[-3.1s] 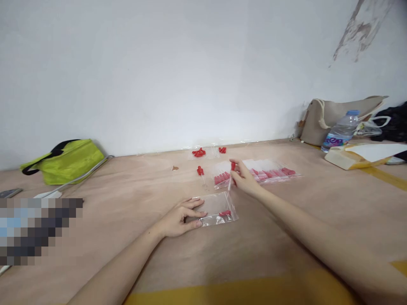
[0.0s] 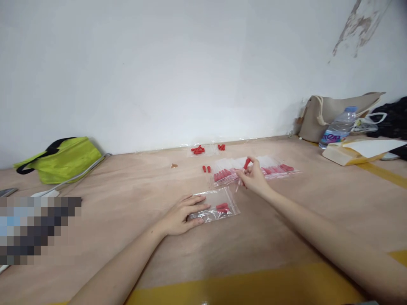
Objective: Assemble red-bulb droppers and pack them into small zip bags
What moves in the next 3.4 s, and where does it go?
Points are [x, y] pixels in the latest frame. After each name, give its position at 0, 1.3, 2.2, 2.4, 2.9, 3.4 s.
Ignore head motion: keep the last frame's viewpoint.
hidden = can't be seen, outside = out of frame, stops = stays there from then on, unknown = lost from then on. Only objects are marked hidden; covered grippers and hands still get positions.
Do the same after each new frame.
red-bulb dropper: [209, 173] [209, 173] [238, 162] [255, 178] [234, 190] [220, 200]

